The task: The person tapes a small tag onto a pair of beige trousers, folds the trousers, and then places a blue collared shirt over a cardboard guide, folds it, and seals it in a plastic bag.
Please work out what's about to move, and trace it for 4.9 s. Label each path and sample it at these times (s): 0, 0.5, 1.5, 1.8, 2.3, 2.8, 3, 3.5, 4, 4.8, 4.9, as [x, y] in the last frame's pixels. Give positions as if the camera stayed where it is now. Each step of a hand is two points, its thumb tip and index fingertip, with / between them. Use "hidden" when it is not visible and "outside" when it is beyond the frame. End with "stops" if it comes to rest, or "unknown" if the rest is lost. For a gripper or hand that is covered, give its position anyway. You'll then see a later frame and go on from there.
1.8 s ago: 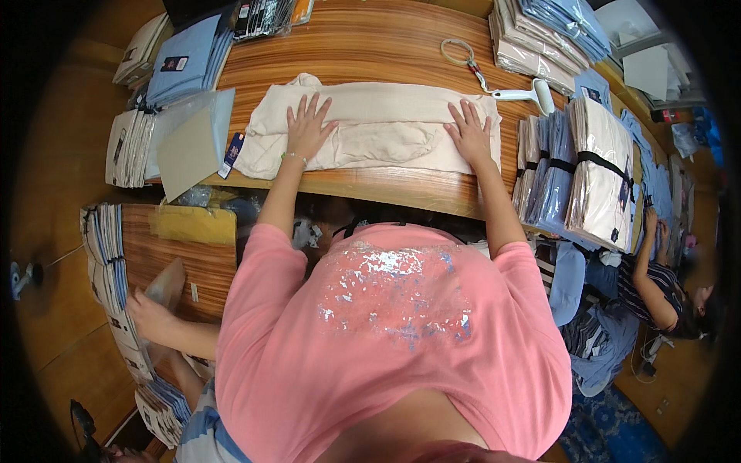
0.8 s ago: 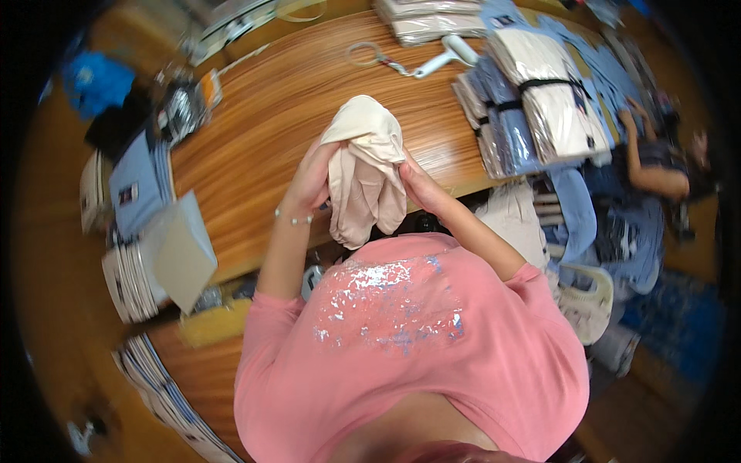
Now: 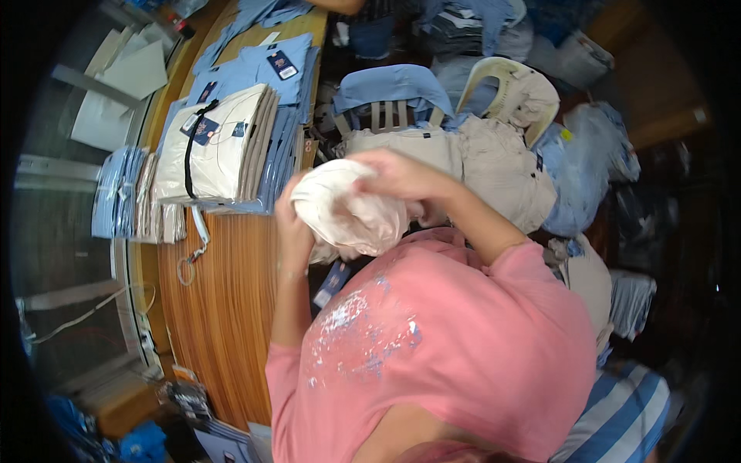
beige garment: [350, 208] [431, 106] [538, 63] [522, 84] stops
blue buttoned shirt: [391, 87] [391, 87] [391, 87] [391, 87] [386, 93] [414, 84] [410, 75] [414, 166] [412, 172] [403, 110] [406, 105]
left hand: [320, 190]/[317, 172] [395, 96]/[403, 92] [369, 191]/[368, 194] [357, 222]/[354, 223] [382, 202]/[381, 206] [364, 97]/[371, 96] [340, 84]/[332, 82] [386, 223]/[383, 220] [404, 166]/[402, 161] [382, 100]/[371, 94] [383, 100]/[371, 94]
right hand: [354, 175]/[342, 168] [450, 116]/[438, 100] [551, 54]/[546, 49] [524, 73]/[534, 65] [446, 113]/[440, 119] [493, 82]/[489, 84] [497, 84]/[495, 87] [464, 184]/[471, 186] [413, 166]/[417, 164] [418, 104]/[417, 96] [420, 99]/[419, 90]

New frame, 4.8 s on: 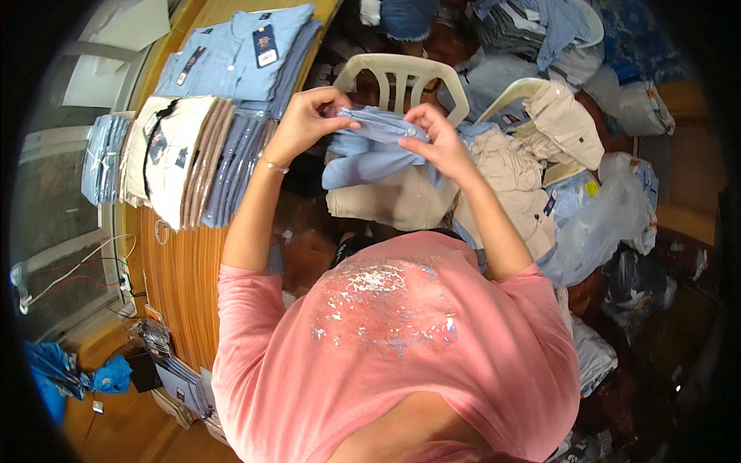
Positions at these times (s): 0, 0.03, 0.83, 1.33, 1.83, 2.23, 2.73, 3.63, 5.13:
blue buttoned shirt: [376, 145] [378, 142] [401, 169] [404, 170] [399, 176] [458, 177] [491, 40] [184, 371] hidden
small thread snips: hidden hidden hidden hidden [169, 224] [169, 224] [169, 224] [169, 224] [190, 182]
left hand: [355, 125]/[343, 114] [353, 128]/[340, 117] [379, 189]/[374, 181] [380, 195]/[380, 187] [363, 208]/[360, 171] [379, 188]/[383, 176] [288, 77]/[273, 81] [168, 417]/[167, 409] unknown
right hand: [400, 139]/[405, 125] [402, 136]/[407, 121] [423, 185]/[425, 178] [426, 197]/[427, 190] [429, 164]/[419, 160] [562, 165]/[554, 158] [679, 189]/[690, 176] [191, 187]/[188, 158] [196, 195]/[184, 184]

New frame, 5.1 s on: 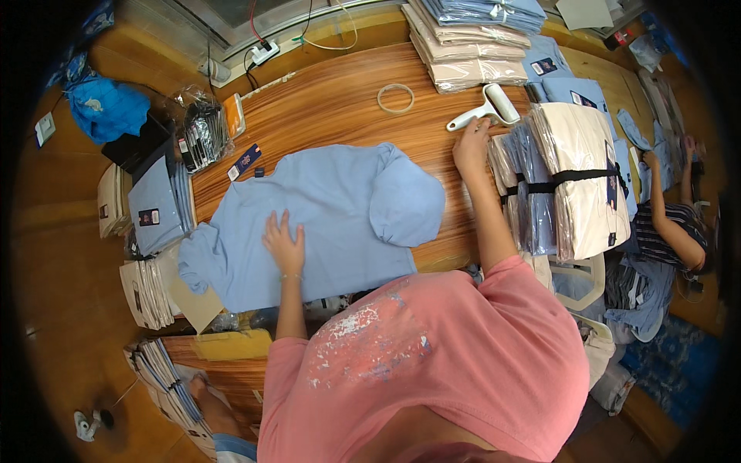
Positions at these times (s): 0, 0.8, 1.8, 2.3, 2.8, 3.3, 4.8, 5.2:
blue buttoned shirt: hidden [321, 223] [338, 215] [339, 217] [341, 217] [339, 216] [321, 166] [330, 188]
right hand: [462, 136]/[470, 118] [406, 154]/[405, 138] [324, 162]/[322, 158] [318, 166]/[317, 163] [317, 164]/[317, 162] [373, 115]/[376, 106] [381, 160]/[385, 137] [439, 218]/[447, 191]

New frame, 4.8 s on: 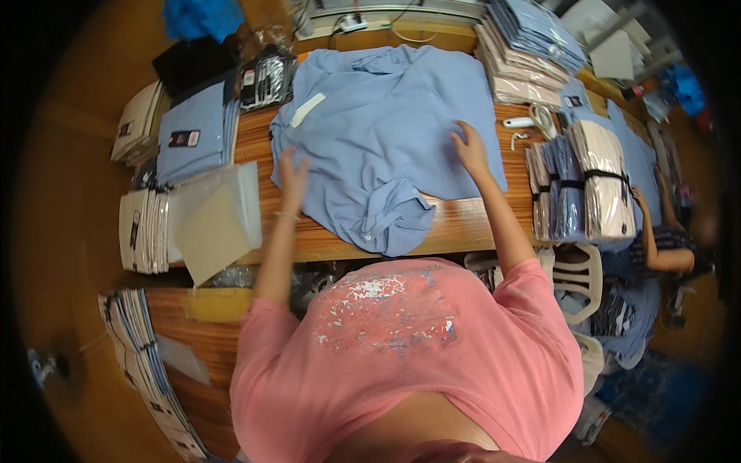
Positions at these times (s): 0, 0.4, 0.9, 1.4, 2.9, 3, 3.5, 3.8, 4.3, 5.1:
blue buttoned shirt: [388, 133] [381, 151] [383, 141] [386, 144] [362, 151] [362, 155] [363, 160] [366, 156] [375, 156] [375, 156]
tan cardboard guide sheet: [212, 235] [212, 235] [212, 235] [212, 235] [212, 235] [212, 235] [212, 235] [212, 235] [212, 235] [297, 144]
left hand: [302, 156]/[288, 144] [320, 244]/[309, 217] [282, 144]/[270, 133] [319, 198]/[304, 187] [285, 200]/[278, 191] [274, 221]/[267, 218] [258, 226]/[254, 225] [281, 196]/[273, 190] [250, 156]/[234, 154] [323, 214]/[319, 202]
right hand: [449, 137]/[452, 122] [476, 207]/[486, 184] [471, 197]/[475, 177] [470, 163]/[473, 145] [479, 148]/[487, 127] [485, 163]/[491, 144] [495, 170]/[500, 151] [495, 169]/[505, 150] [497, 174]/[511, 155] [335, 184]/[333, 176]

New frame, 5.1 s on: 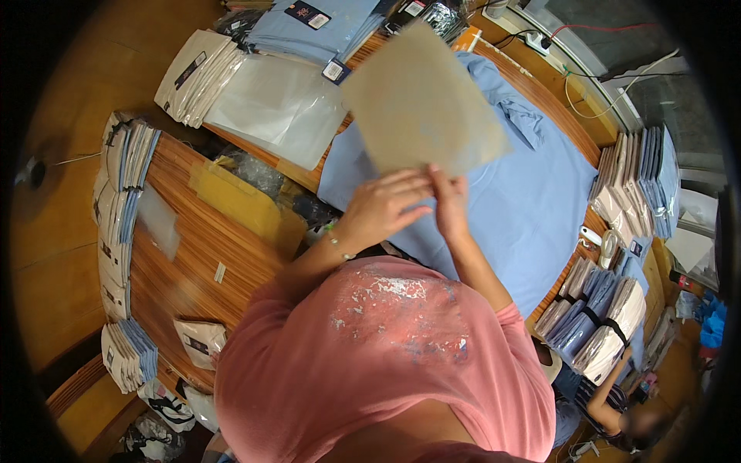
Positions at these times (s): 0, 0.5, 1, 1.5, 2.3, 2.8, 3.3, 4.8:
blue buttoned shirt: [504, 203] [504, 203] [504, 203] [504, 203] [485, 191] [486, 202] [557, 227] [504, 177]
tan cardboard guide sheet: [424, 106] [431, 149] [408, 142] [410, 145] [451, 148] stops
left hand: [410, 196]/[415, 183] [383, 170]/[375, 134] [387, 179]/[390, 151] [388, 181]/[387, 154] [360, 211]/[373, 212] [358, 213]/[373, 211] [411, 150]/[383, 119] [419, 149]/[412, 139]
right hand: [435, 173]/[433, 160] [466, 176]/[472, 165] [448, 173]/[466, 151] [446, 175]/[461, 153] [502, 323]/[505, 314] [497, 326]/[496, 321] [555, 306]/[554, 296] [502, 180]/[512, 164]

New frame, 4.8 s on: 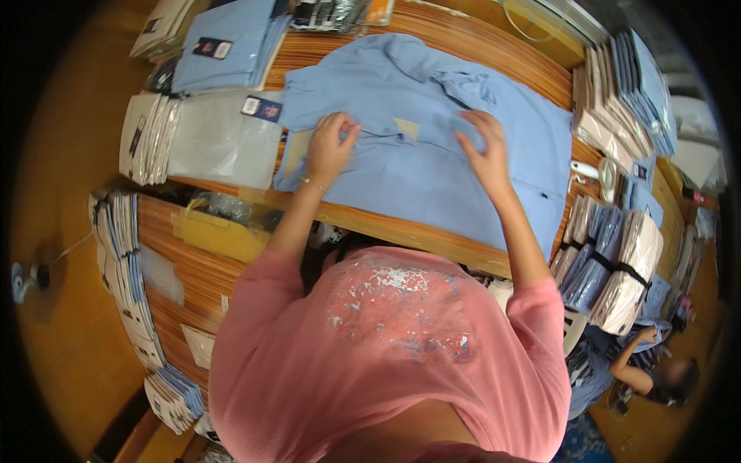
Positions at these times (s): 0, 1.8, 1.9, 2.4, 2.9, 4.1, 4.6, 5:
blue buttoned shirt: [428, 145] [453, 155] [449, 150] [445, 149] [459, 163] [428, 182] [413, 175] [418, 169]
left hand: [362, 133]/[351, 126] [291, 176]/[279, 169] [345, 157]/[332, 137] [397, 30]/[383, 13] [354, 76]/[350, 66] [342, 176]/[336, 151] [365, 159]/[362, 148] [369, 180]/[370, 174]
right hand: [458, 137]/[464, 117] [499, 210]/[501, 200] [507, 202]/[511, 193] [556, 115]/[559, 105] [586, 187]/[588, 180] [524, 224]/[540, 206] [419, 98]/[423, 100] [418, 91]/[420, 98]

